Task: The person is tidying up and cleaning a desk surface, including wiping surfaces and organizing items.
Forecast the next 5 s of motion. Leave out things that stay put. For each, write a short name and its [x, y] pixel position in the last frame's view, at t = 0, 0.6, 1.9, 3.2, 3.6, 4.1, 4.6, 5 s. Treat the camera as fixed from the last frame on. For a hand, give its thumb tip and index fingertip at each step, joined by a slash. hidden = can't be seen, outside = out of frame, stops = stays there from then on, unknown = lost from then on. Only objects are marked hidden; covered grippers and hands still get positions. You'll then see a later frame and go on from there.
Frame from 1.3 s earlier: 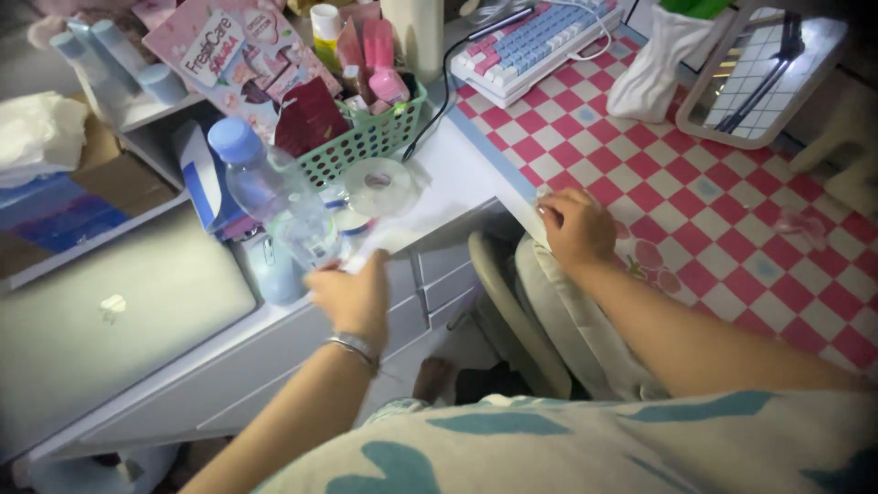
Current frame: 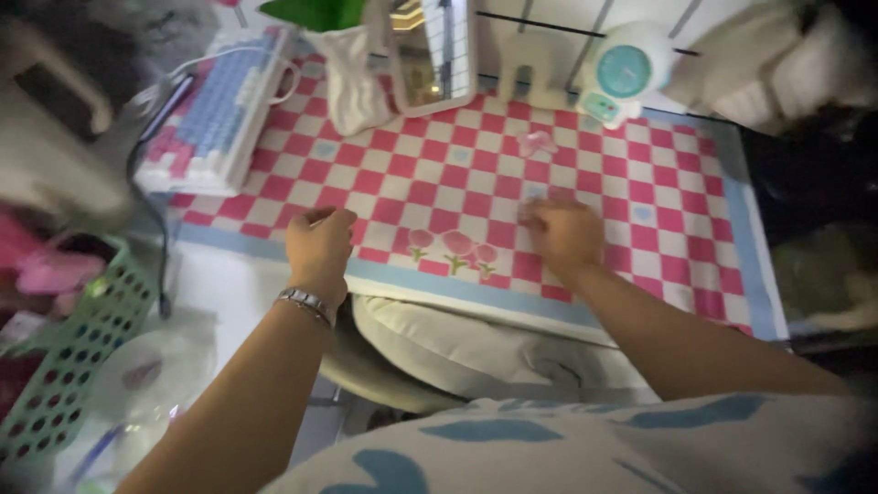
small white wipe: [525, 213] [543, 207] [669, 251] outside [785, 303] [791, 303] outside outside
left hand: [351, 213]/[343, 208] [450, 208]/[434, 199] [513, 226]/[500, 218] [700, 277]/[675, 269] [748, 276]/[724, 271] [743, 282]/[715, 277] [691, 270]/[671, 265] [645, 255]/[631, 250]
right hand: [529, 218]/[523, 213] [550, 220]/[544, 210] [663, 287]/[661, 263] outside [799, 310]/[798, 299] [876, 304]/[864, 306] outside outside

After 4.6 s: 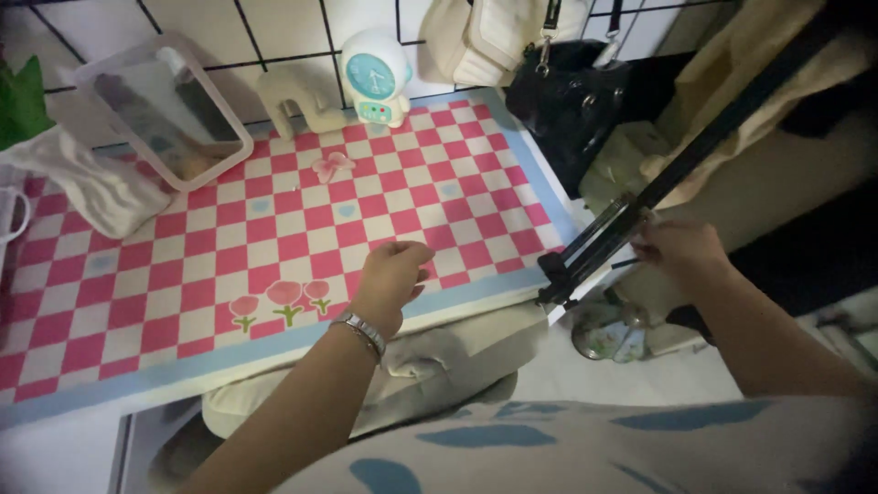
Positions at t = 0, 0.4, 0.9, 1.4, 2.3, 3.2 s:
small white wipe: [648, 218] [627, 236] [370, 261] [281, 222] [315, 151] [476, 159]
pink butterfly hair clip: [333, 166] [333, 166] [333, 166] [333, 166] [310, 196] [250, 208]
left hand: [429, 250]/[425, 248] [384, 253]/[384, 250] [251, 263]/[256, 257] [182, 243]/[184, 239] [283, 214]/[285, 192] [219, 252]/[218, 238]
right hand: [647, 251]/[643, 239] [635, 245]/[632, 252] [366, 263]/[379, 255] [293, 226]/[291, 218] [319, 154]/[328, 145] [458, 170]/[458, 164]

